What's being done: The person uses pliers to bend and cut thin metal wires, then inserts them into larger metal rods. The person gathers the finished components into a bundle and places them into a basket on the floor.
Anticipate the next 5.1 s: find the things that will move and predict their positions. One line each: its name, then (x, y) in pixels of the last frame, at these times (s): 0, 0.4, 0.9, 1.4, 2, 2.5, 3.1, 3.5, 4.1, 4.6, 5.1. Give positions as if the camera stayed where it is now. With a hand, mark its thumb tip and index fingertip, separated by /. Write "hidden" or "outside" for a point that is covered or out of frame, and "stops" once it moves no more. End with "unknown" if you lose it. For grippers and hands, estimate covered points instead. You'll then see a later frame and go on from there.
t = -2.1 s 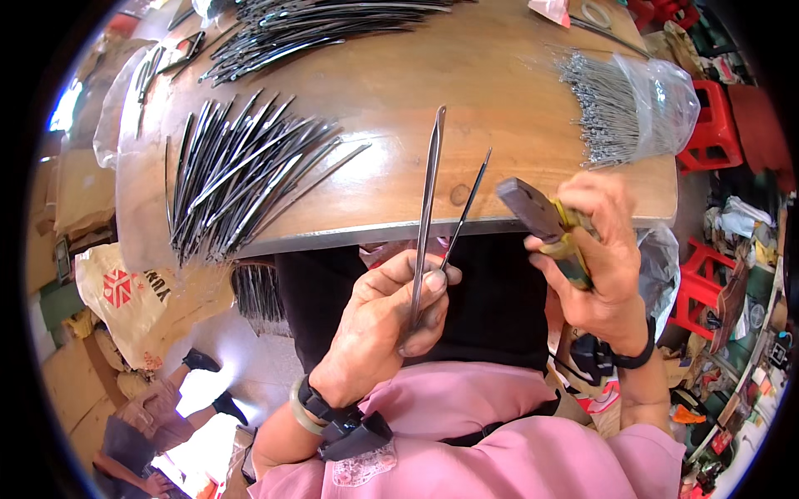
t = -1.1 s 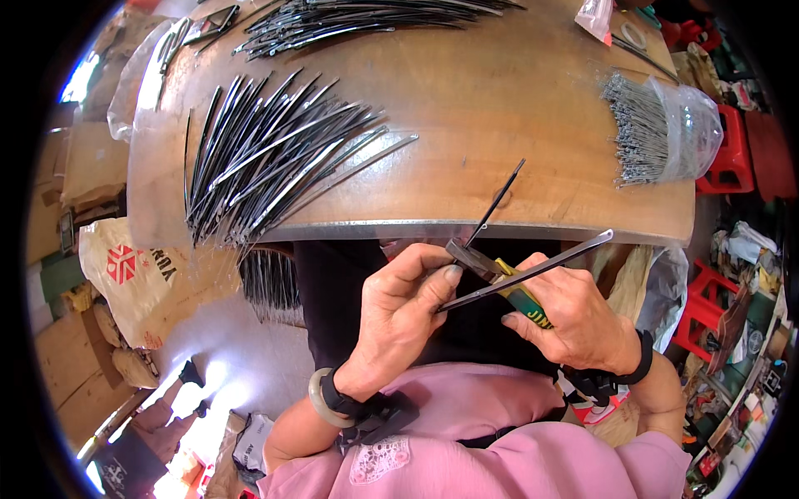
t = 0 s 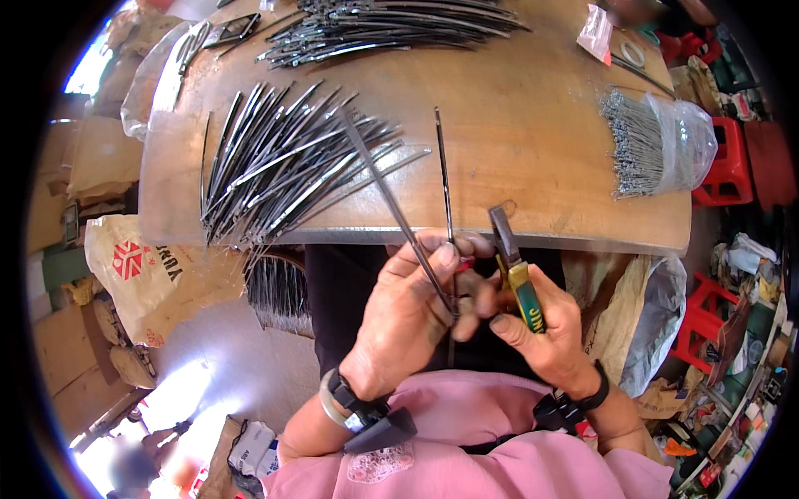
pliers with yellow and green handles: (516, 272) (545, 257) (542, 244) (633, 231) (596, 143) (609, 106) outside (481, 5) (658, 54) (624, 142) (668, 128)
hinged black metal rod assembly: (416, 243) (431, 245) (586, 340) hidden hidden hidden hidden hidden hidden hidden hidden
bunch of black metal rods: hidden hidden hidden hidden hidden (393, 29) (392, 26) (459, 54) (461, 67) stops
left hand: (447, 246)/(465, 246) (456, 271)/(472, 271) (543, 325)/(552, 320) (256, 173)/(248, 159) (366, 133)/(360, 111) (298, 89)/(277, 8) (327, 71)/(310, 34) (404, 89)/(377, 51) (402, 78)/(400, 36) (389, 59)/(385, 52) (405, 166)/(411, 167)
right hand: (488, 322)/(493, 285) (503, 321)/(513, 289) (554, 302)/(522, 290) (594, 281)/(597, 265) (629, 177)/(626, 160) (617, 163)/(625, 129) (444, 17)/outside (517, 43)/(515, 18) (646, 102)/(640, 84) (634, 177)/(634, 159) (657, 164)/(668, 146)

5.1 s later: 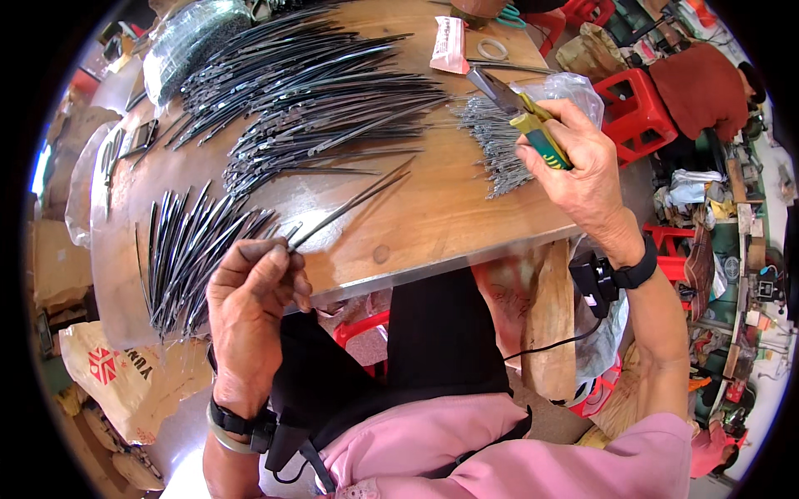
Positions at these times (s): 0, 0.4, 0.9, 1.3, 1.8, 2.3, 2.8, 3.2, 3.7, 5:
pliers with yellow and green handles: (524, 115) (534, 126) (660, 157) (551, 238) (532, 244) (560, 222) (431, 300) (428, 320) (469, 312) (427, 339)
hinged black metal rod assembly: (340, 212) (365, 241) (329, 226) (353, 288) (353, 303) (354, 306) (372, 328) (361, 351) (373, 331) (364, 325)
thin silver wire: hidden hidden (555, 184) (608, 326) (523, 323) (446, 316) (420, 344) (386, 388) (381, 379) (334, 395)
left hand: (275, 251)/(283, 249) (324, 303)/(322, 285) (336, 313)/(350, 274) (364, 373)/(376, 337) (386, 356)/(379, 343) (386, 364)/(380, 353) (402, 387)/(403, 378) (381, 364)/(396, 334) (386, 348)/(397, 354) (316, 420)/(335, 373)
right hand: (524, 155)/(529, 133) (560, 161)/(568, 140) (599, 180)/(599, 171) (574, 268)/(563, 261) (558, 267)/(542, 258) (524, 274)/(524, 257) (468, 323)/(460, 300) (463, 333)/(449, 316) (470, 328)/(458, 309) (430, 381)/(436, 354)

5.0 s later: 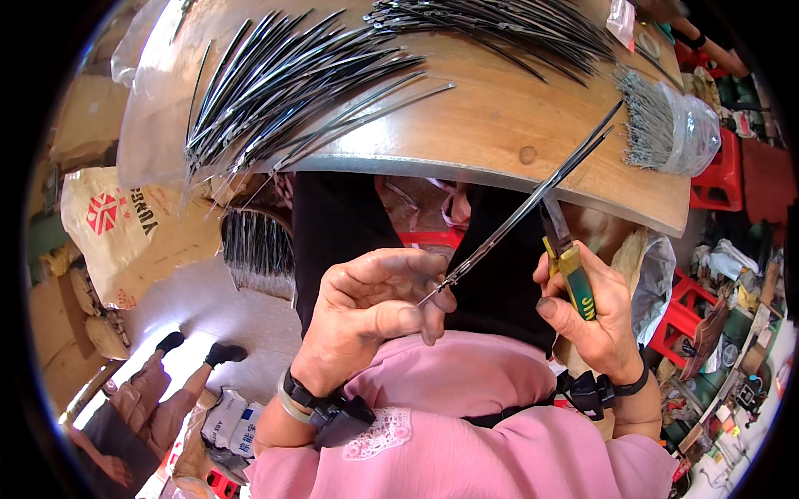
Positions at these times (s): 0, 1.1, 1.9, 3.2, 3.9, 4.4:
pliers with yellow and green handles: (566, 258) (479, 274) (553, 119) (561, 132) stops
hinged black metal rod assembly: (518, 215) (386, 294) (362, 289) (296, 474) hidden hidden
thin silver wire: (437, 289) (255, 285) (235, 258) hidden hidden hidden
left hand: (410, 317)/(438, 264) (326, 289)/(345, 262) (306, 271)/(324, 246) (288, 467)/(291, 461) (308, 480)/(309, 477) (305, 486)/(303, 490)
right hand: (538, 308)/(548, 282) (462, 289)/(469, 264) (555, 151)/(580, 133) (378, 280)/(382, 268) (431, 258)/(432, 244) (420, 268)/(417, 254)

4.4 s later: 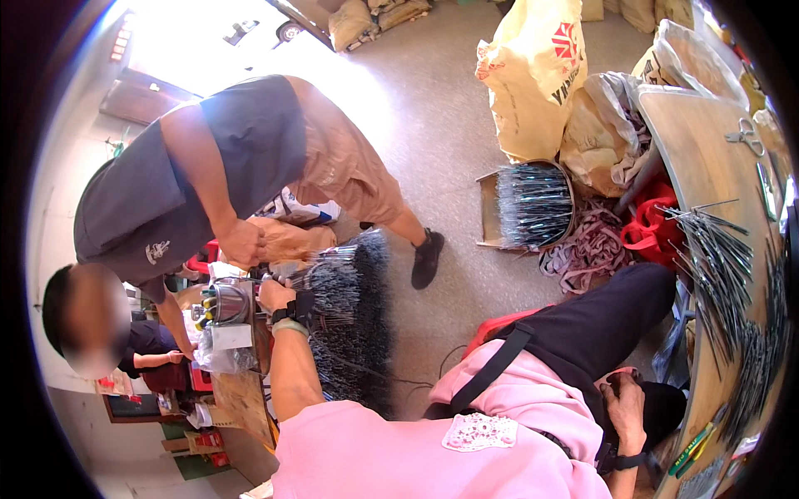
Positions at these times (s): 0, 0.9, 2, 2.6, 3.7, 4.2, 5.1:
hinged black metal rod assembly: hidden hidden hidden hidden (699, 385) (688, 378) (668, 411)
thin silver wire: hidden hidden hidden hidden (665, 476) (665, 470) (659, 435)
left hand: (288, 284)/(282, 282) (258, 271)/(246, 265) (684, 387)/(704, 382) (751, 383)/(754, 380) (667, 422)/(668, 416) (660, 412)/(661, 408) (645, 421)/(644, 419)
right hand: (606, 386)/(613, 380) (603, 389)/(613, 383) (680, 465)/(685, 461) (696, 488)/(699, 486) outside (681, 497)/(682, 489) (661, 448)/(665, 447)

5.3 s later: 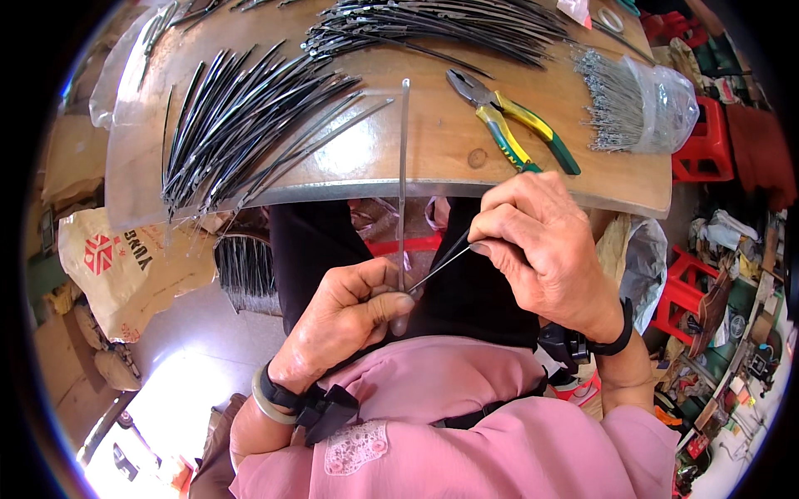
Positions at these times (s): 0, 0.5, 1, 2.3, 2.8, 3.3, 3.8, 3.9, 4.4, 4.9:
pliers with yellow and green handles: (502, 115) (502, 115) (502, 115) (529, 214) (443, 257) (440, 244) (414, 217) (417, 218) (609, 98) (586, 96)
hinged black metal rod assembly: (412, 237) (420, 225) (401, 296) (364, 179) (399, 260) (414, 227) (301, 148) (301, 139) hidden hidden
thin silver wire: (441, 268) (402, 299) hidden hidden hidden hidden hidden hidden hidden hidden
left hand: (410, 300)/(410, 302) (389, 295)/(411, 264) (410, 307)/(415, 318) (356, 229)/(373, 230) (357, 275)/(349, 262) (368, 233)/(361, 231) (320, 157)/(321, 154) (321, 150)/(323, 151) (230, 127)/(225, 106) (370, 64)/(369, 53)
right hand: (487, 247)/(491, 238) (485, 243)/(480, 240) (420, 296)/(413, 296) (548, 256)/(538, 257) (451, 312)/(442, 268) (446, 297)/(442, 255) (392, 276)/(404, 264) (397, 277)/(408, 264) (618, 139)/(619, 120) (616, 136)/(614, 112)

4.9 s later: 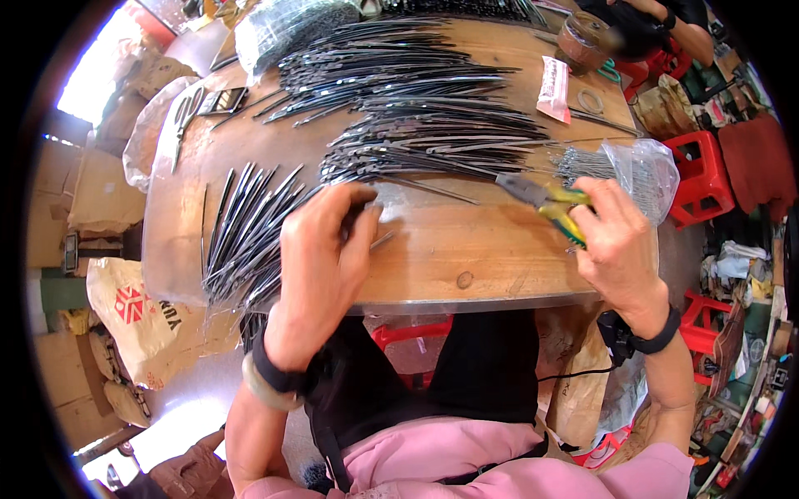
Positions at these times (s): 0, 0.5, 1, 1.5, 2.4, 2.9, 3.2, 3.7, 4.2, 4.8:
pliers with yellow and green handles: (557, 205) (644, 263) (623, 294) (587, 329) (503, 325) (485, 355) (471, 352) (454, 361) (470, 370) (447, 332)
hinged black metal rod assembly: hidden hidden (371, 246) (402, 322) (424, 332) (433, 340) (441, 330) (438, 316) (459, 377) (439, 321)
thin silver wire: hidden (544, 250) (512, 342) (492, 363) (461, 366) (454, 377) (444, 375) hidden hidden hidden
left hand: (370, 210)/(368, 198) (384, 160)/(383, 149) (355, 341)/(363, 305) (424, 386)/(427, 365) (429, 387)/(433, 377) (433, 396)/(437, 390) (421, 391)/(436, 371) (444, 367)/(449, 369) (421, 364)/(426, 356) (390, 321)/(398, 320)
right hand: (587, 235)/(582, 216) (600, 287)/(613, 273) (625, 309)/(616, 294) (570, 345)/(575, 327) (482, 362)/(485, 350) (507, 365)/(500, 350) (504, 359)/(497, 347) (489, 363)/(488, 354) (483, 399)/(480, 371) (462, 377)/(460, 346)

